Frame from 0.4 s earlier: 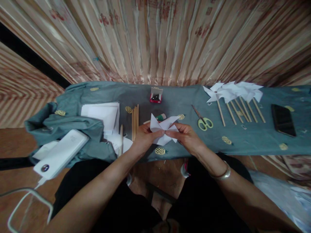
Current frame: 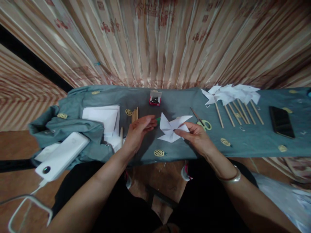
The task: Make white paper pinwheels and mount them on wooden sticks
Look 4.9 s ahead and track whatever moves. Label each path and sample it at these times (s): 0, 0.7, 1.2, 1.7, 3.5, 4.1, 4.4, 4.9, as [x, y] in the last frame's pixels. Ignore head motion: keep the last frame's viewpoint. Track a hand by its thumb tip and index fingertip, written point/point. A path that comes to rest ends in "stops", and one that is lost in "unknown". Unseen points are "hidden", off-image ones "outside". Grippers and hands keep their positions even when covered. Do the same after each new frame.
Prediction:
white paper pinwheel: [172, 129] [173, 139] [175, 139] [180, 141] [172, 160] stops
wooden stick: [138, 118] [137, 129] [139, 129] [149, 131] hidden [166, 163] stops
left hand: [152, 119]/[155, 118] [138, 120]/[137, 120] [140, 120]/[138, 122] [151, 125]/[150, 126] unknown
right hand: [174, 133]/[173, 131] [176, 141]/[174, 139] [178, 141]/[175, 139] [184, 144]/[182, 142] [180, 159]/[173, 154] stops

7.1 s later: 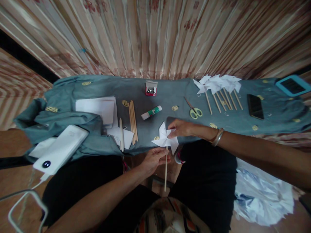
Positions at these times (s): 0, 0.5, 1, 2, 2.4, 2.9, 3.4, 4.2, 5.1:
white paper pinwheel: [167, 138] [166, 138] [166, 138] [166, 138] [166, 138] [167, 134] [166, 120] [160, 100] [164, 98]
wooden stick: [166, 167] [167, 167] [167, 167] [167, 166] [167, 166] [165, 164] [165, 150] [162, 128] [165, 123]
left hand: [172, 151]/[169, 152] [172, 151]/[170, 153] [172, 151]/[170, 153] [172, 150]/[170, 153] [172, 151]/[170, 153] [170, 147]/[169, 150] [171, 135]/[168, 136] [165, 115]/[162, 116] [168, 122]/[165, 121]
right hand: [168, 138]/[171, 138] [169, 138]/[171, 138] [168, 137]/[171, 138] [169, 138]/[170, 137] [168, 138]/[170, 137] [166, 129]/[169, 131] [190, 107]/[180, 115] [160, 133]/[161, 135] [166, 127]/[165, 130]

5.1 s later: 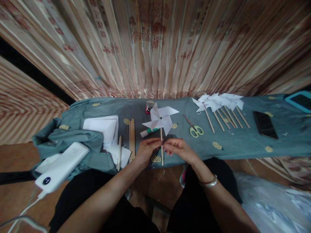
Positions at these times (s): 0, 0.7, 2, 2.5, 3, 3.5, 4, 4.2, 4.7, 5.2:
white paper pinwheel: [161, 118] [173, 127] [173, 126] [171, 125] [170, 124] [170, 125] [173, 125] [172, 125] stops
wooden stick: [162, 143] [166, 150] [165, 148] stops
left hand: [165, 142]/[163, 141] [170, 151]/[167, 148] [170, 149]/[167, 147] [169, 148]/[167, 146] stops
right hand: [163, 147]/[163, 150] [196, 121]/[191, 119] [180, 131]/[179, 127] [184, 128]/[177, 131] [179, 131]/[172, 140] [188, 128]/[180, 138] [184, 127]/[183, 126] [183, 128]/[182, 129] [177, 134]/[177, 138] [173, 138]/[172, 144]

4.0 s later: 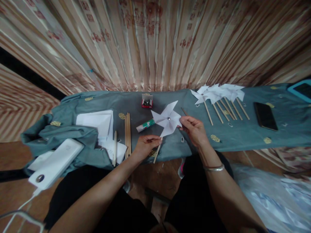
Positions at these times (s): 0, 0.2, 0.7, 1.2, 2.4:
right hand: [180, 120]/[179, 119] [179, 121]/[178, 123] [173, 128]/[173, 132] [168, 133]/[168, 138] [176, 128]/[176, 130]

